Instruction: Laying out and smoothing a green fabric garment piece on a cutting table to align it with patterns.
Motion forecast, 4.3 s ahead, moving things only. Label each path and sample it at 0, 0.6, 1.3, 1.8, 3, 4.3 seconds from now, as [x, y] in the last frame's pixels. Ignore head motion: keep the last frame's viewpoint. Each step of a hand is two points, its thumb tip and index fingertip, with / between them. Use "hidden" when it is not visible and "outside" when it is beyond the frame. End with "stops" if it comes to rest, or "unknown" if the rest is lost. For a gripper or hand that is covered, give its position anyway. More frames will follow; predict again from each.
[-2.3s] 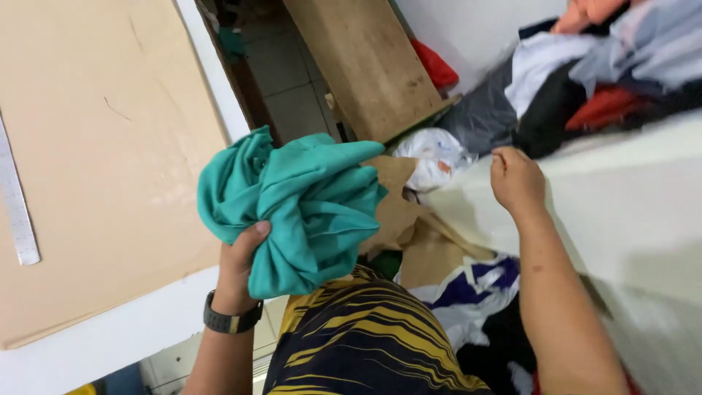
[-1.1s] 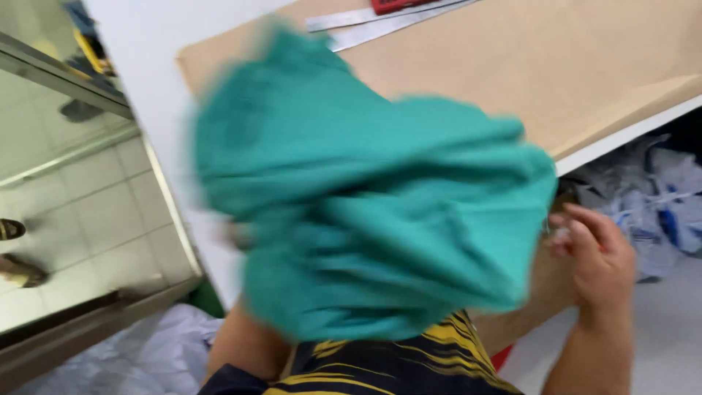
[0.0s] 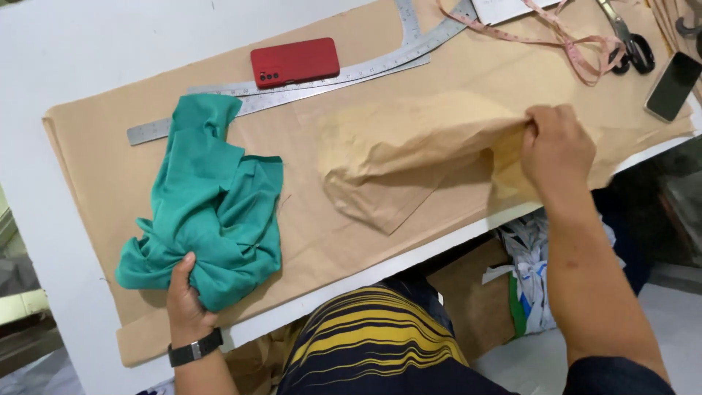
green fabric back panel: [192, 263] [258, 242] [259, 254] [259, 251] [262, 251] [271, 237]
green fabric front panel with pockets: [214, 181] [243, 164] [238, 172] [236, 165] [237, 173] [250, 162]
crumpled brown paper pattern: [428, 154] [558, 19] outside stops
red phone: [295, 61] [295, 61] [296, 53] outside outside outside
metal rulers: [351, 77] [351, 77] [351, 77] [351, 77] [310, 75] [504, 29]
left hand: [187, 255]/[185, 231] [271, 229]/[257, 230] [265, 246]/[239, 250] [265, 240]/[236, 244] [271, 242]/[242, 245] [283, 223]/[257, 229]
right hand: [534, 123]/[530, 116] outside [339, 58]/[329, 29] outside [353, 54]/[348, 53] [517, 27]/[528, 28]

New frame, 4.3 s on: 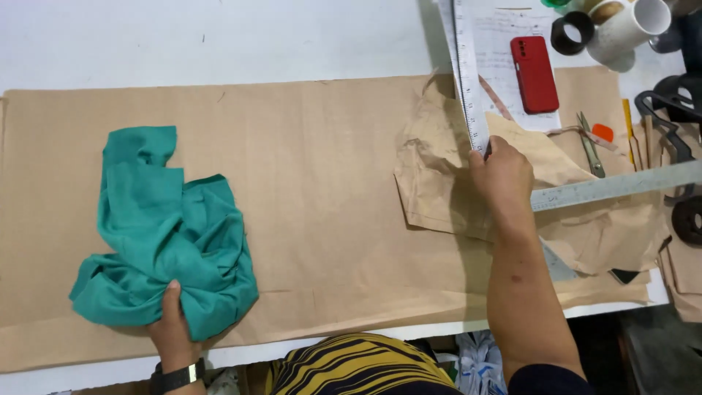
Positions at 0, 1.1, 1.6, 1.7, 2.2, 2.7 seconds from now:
green fabric back panel: [159, 291] [209, 281] [207, 304] [197, 306] [98, 305] [99, 291]
green fabric front panel with pockets: [165, 208] [232, 194] [219, 207] [211, 211] [271, 241] [173, 295]
metal rulers: [480, 143] [498, 185] stops
orange tailor's chalk: hidden [430, 200] [451, 196] stops
left hand: [174, 282]/[152, 275] [201, 285]/[196, 282] [148, 307]/[157, 319] [124, 316]/[135, 310] outside outside
right hand: [477, 154]/[489, 159] [427, 192]/[433, 189] [328, 241]/[333, 220] [283, 263]/[286, 231] [403, 184]/[410, 184] [263, 253]/[266, 243]

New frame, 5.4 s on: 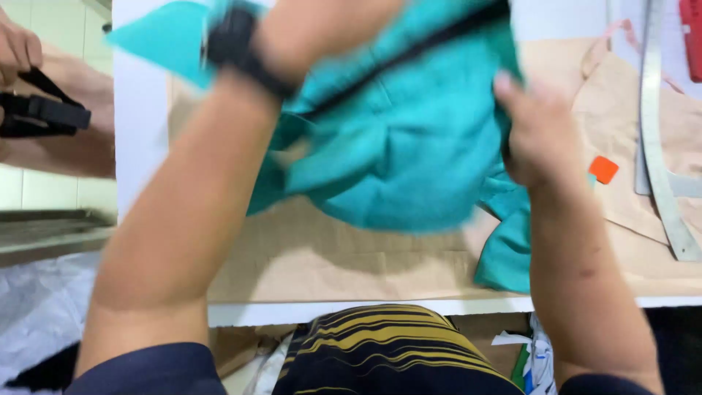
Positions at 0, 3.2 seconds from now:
green fabric back panel: [384, 126] [396, 205]
right hand: [499, 80]/[498, 102] [567, 9]/[564, 11]

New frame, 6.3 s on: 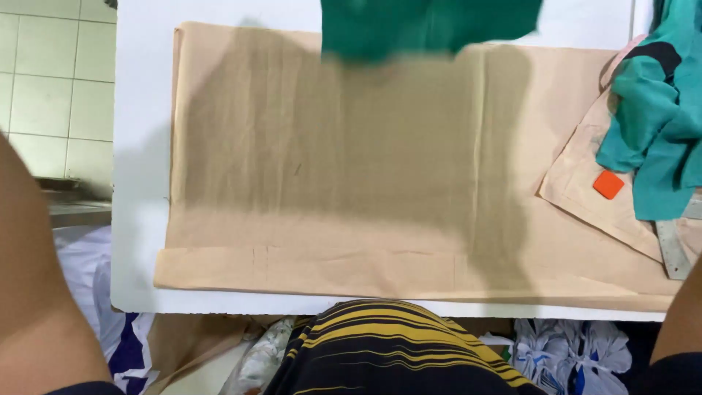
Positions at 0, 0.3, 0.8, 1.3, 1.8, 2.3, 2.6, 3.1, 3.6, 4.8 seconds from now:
green fabric back panel: hidden [412, 44] [392, 101] [385, 121] [386, 137] [381, 148] stops
green fabric front panel with pockets: [656, 121] [656, 121] [656, 121] [656, 121] [656, 121] [656, 121] [656, 121] [656, 121] [656, 121] outside

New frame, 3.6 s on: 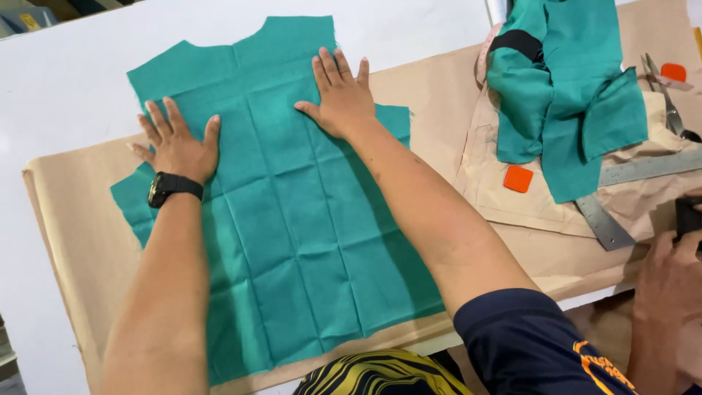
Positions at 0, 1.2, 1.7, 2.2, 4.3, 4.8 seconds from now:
green fabric front panel with pockets: [565, 99] [620, 61] [538, 129] [342, 293] [205, 304] [228, 208]
right hand: [296, 103]/[315, 57] [683, 237]/[700, 215] unknown

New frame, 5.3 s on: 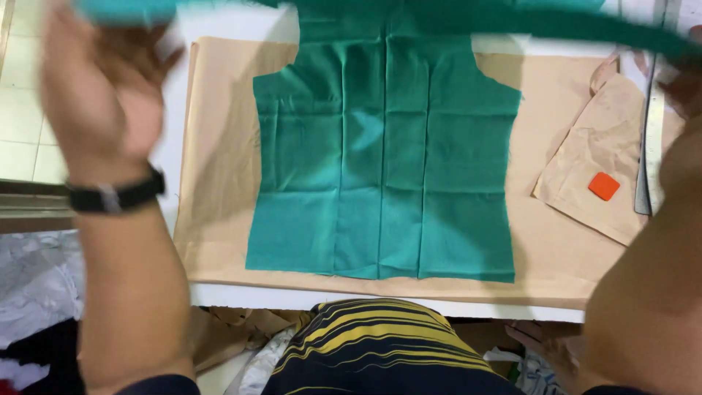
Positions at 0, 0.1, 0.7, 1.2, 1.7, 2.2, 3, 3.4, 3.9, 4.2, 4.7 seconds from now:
green fabric front panel with pockets: [439, 16] [397, 69] [390, 112] [387, 159] [390, 153] [385, 155] [380, 144] [385, 136] [391, 134] [389, 139] [387, 147]
black-handled scissors: hidden hidden hidden hidden hidden hidden outside outside outside outside [518, 171]
left hand: [63, 7]/[118, 3] [159, 114]/[189, 110] [176, 165]/[204, 160] [254, 229]/[253, 222] [383, 158]/[388, 145] [393, 192]/[377, 197] [377, 188]/[380, 188] [375, 185]/[379, 184] [378, 183]/[381, 182] [380, 187]/[380, 183] [380, 197]/[381, 194]
right hand: outside/[690, 39] [623, 133]/[633, 126] [620, 157]/[615, 148] [501, 246]/[504, 228] [392, 236]/[399, 237] [389, 258]/[390, 256] [442, 186]/[442, 177] outside outside unknown

